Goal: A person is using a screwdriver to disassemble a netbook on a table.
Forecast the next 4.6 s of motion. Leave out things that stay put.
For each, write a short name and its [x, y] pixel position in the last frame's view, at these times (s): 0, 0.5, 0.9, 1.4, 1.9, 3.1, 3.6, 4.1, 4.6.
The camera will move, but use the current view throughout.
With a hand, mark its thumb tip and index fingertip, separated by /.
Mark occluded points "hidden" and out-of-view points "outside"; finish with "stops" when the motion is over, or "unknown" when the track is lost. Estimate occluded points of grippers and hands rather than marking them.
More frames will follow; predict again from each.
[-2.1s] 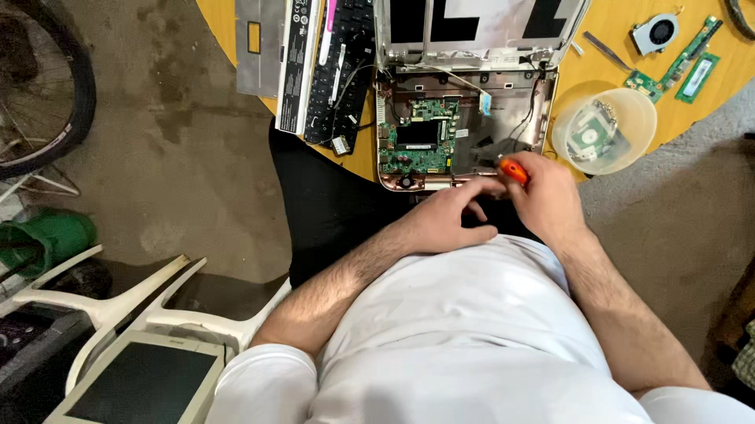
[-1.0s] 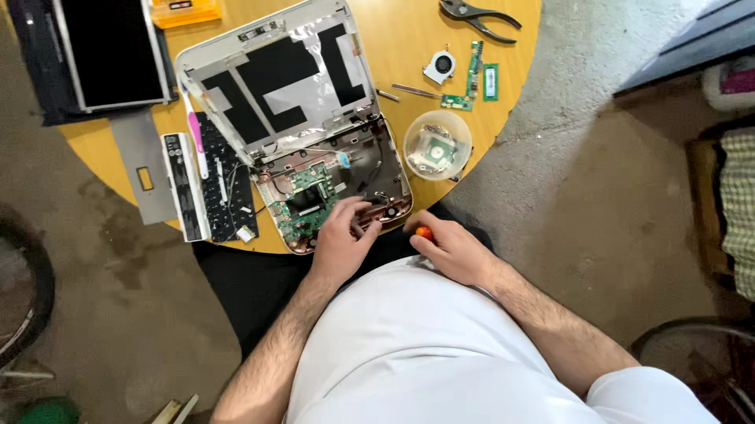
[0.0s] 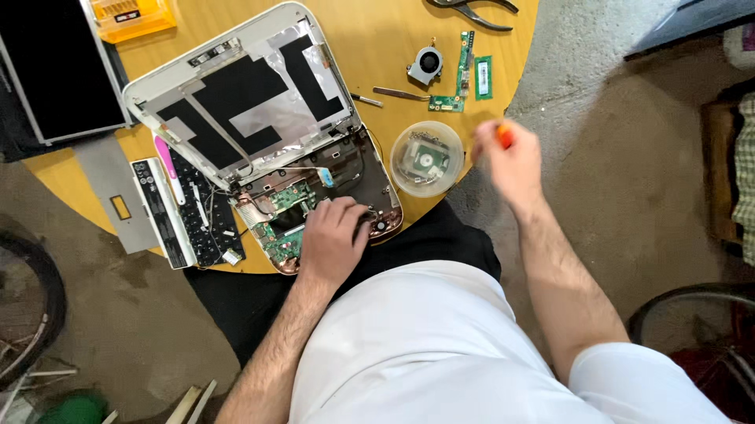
orange-red screwdriver: [503, 134] [470, 133] [463, 133] [462, 48] [428, 41] [520, 91] [412, 206] [444, 200] [417, 213]
translucent plastic tub of screws: [427, 158] [421, 165] [422, 164] [409, 54] [363, 19] [338, 86] stops
L-shaped green circuit board: [462, 78] [462, 78] [462, 78] [462, 78] [462, 78] [483, 93] [376, 201] [362, 193] [373, 195]
left hand: [366, 224]/[364, 211] [379, 222]/[366, 204] [397, 182]/[387, 178] [404, 192]/[397, 179] [421, 166]/[423, 166] [367, 227]/[367, 221] [379, 209]/[381, 205] [363, 205]/[360, 195] [375, 203]/[370, 197]
right hand: [477, 129]/[475, 137] [446, 135]/[447, 127] [439, 145]/[437, 133] [451, 55]/[450, 50] [401, 41]/[414, 32] [482, 101]/[495, 105] [388, 227]/[399, 214] [424, 212]/[424, 202] [403, 223]/[403, 211]

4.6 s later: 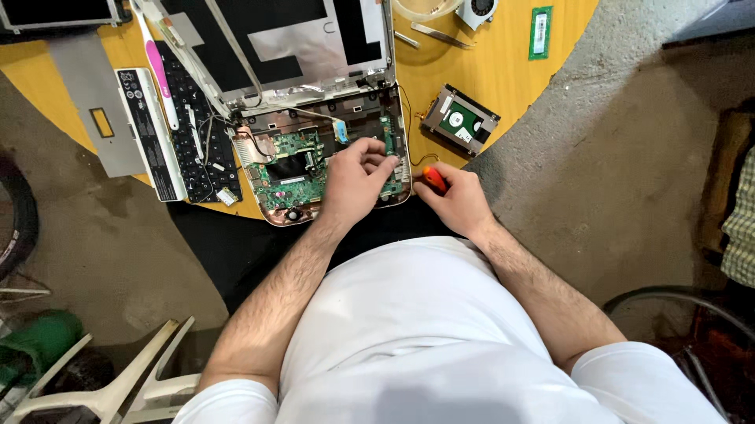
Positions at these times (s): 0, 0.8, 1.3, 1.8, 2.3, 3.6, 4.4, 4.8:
L-shaped green circuit board: [390, 151] [394, 136] [394, 131] [394, 127] [395, 129] stops
left hand: [391, 160]/[386, 152] [391, 150]/[386, 136] [391, 144]/[384, 129] [394, 142]/[384, 121] [403, 154]/[389, 119] [395, 170]/[396, 134] [397, 169]/[395, 131] [398, 168]/[395, 127]

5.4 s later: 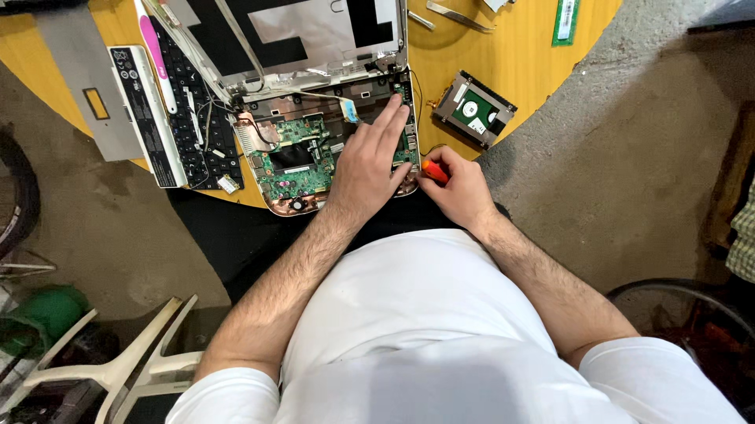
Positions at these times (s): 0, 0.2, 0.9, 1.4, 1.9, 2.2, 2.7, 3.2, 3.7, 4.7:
orange-red screwdriver: [433, 171] [433, 171] [435, 169] [437, 167] [464, 141] [488, 86] outside outside outside outside
left hand: [404, 161]/[406, 106] [406, 164]/[405, 104] [408, 157]/[402, 102] [416, 161]/[402, 119] [406, 179]/[385, 188] [398, 167]/[389, 175] [413, 153]/[404, 159] [402, 145]/[398, 151] stops
right hand: [418, 179]/[424, 163] [418, 179]/[424, 163] [419, 176]/[426, 163] [425, 175]/[440, 173] [450, 138]/[439, 145] [466, 82]/[477, 75] outside outside outside outside

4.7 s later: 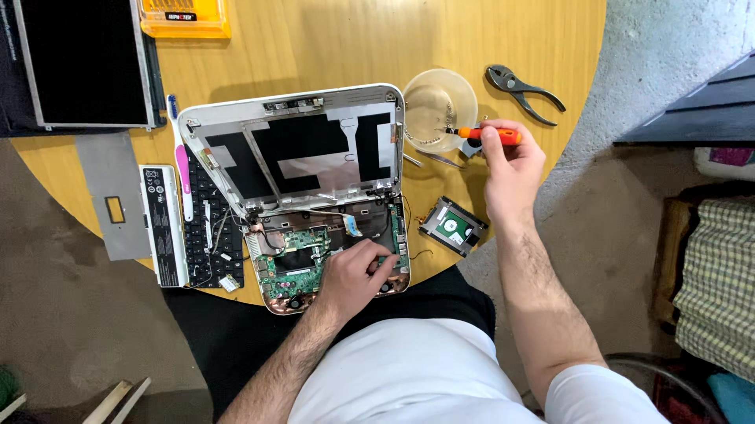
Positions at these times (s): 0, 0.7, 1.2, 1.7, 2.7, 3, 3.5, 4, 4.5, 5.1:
orange-red screwdriver: [486, 134] [482, 153] [474, 139] [472, 146] [492, 142] [482, 116] [465, 103] [502, 185] [436, 268] [425, 274]
left hand: [393, 257]/[388, 260] [394, 254]/[390, 256] [403, 253]/[401, 250] [402, 253]/[399, 249] [466, 170]/[449, 135] [469, 186]/[454, 153] [463, 225]/[458, 206] [435, 214]/[442, 197] [377, 288]/[402, 273] [369, 310]/[379, 287]
right hand: [486, 130]/[483, 123] [497, 147]/[483, 146] [463, 136]/[463, 128] [463, 143]/[464, 135] [487, 141]/[489, 129] [472, 116]/[475, 103] [452, 105]/[457, 94] [523, 183]/[510, 175] [458, 262]/[441, 259] [448, 267]/[431, 261]

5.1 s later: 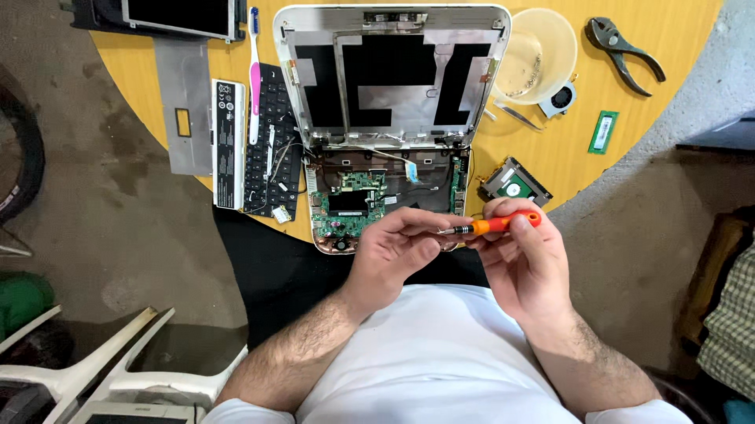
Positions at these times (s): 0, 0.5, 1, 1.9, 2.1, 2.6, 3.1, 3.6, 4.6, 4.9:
orange-red screwdriver: [493, 225] [496, 226] [498, 230] [504, 243] [502, 244] [504, 248] [505, 247] stops
left hand: [442, 244]/[452, 225] [440, 238]/[444, 231] [439, 239]/[439, 233] [435, 245]/[433, 243] [437, 247]/[433, 244] [434, 244]/[430, 241] [437, 244]/[435, 241] stops
right hand: [521, 220]/[501, 213] [523, 221]/[504, 214] [522, 224]/[508, 220] [522, 242]/[514, 237] [519, 242]/[511, 237] [502, 249]/[500, 243] [506, 247]/[502, 243] [506, 245]/[501, 241] [501, 239]/[499, 237] [498, 239]/[497, 235]

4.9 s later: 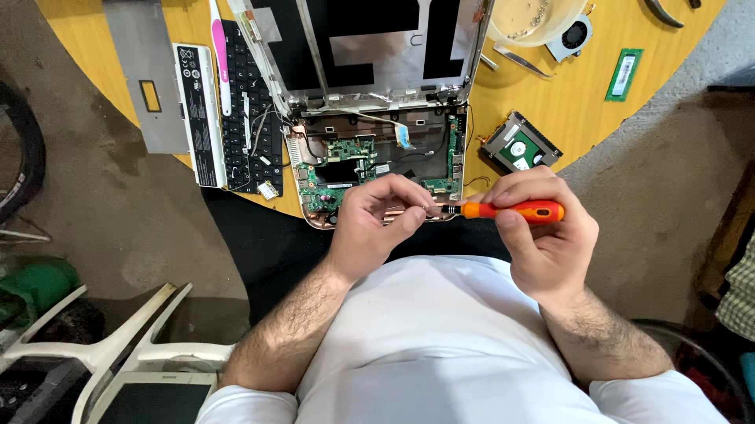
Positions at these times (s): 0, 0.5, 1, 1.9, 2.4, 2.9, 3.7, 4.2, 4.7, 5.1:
orange-red screwdriver: [500, 212] [490, 219] [525, 238] [506, 327] [501, 321] [504, 329] [507, 326] [503, 326] stops
tiny metal screw: [427, 210] [421, 209] [432, 250] [431, 338] [428, 332] [430, 327] [427, 324] stops
left hand: [429, 209]/[426, 208] [435, 213]/[432, 210] [434, 245]/[434, 249] [432, 333]/[432, 341] [429, 327]/[428, 335] [430, 324]/[427, 329] [424, 320]/[426, 325] [425, 322]/[423, 326] [424, 321]/[422, 327] [423, 322]/[422, 320]
right hand: [495, 209]/[495, 204] [477, 221]/[485, 213] [470, 258]/[530, 206] [477, 334]/[485, 319] [468, 326]/[478, 316] [465, 331]/[478, 319] [466, 328]/[483, 318] [461, 328]/[478, 317] [454, 327]/[471, 317] [455, 323]/[470, 315]

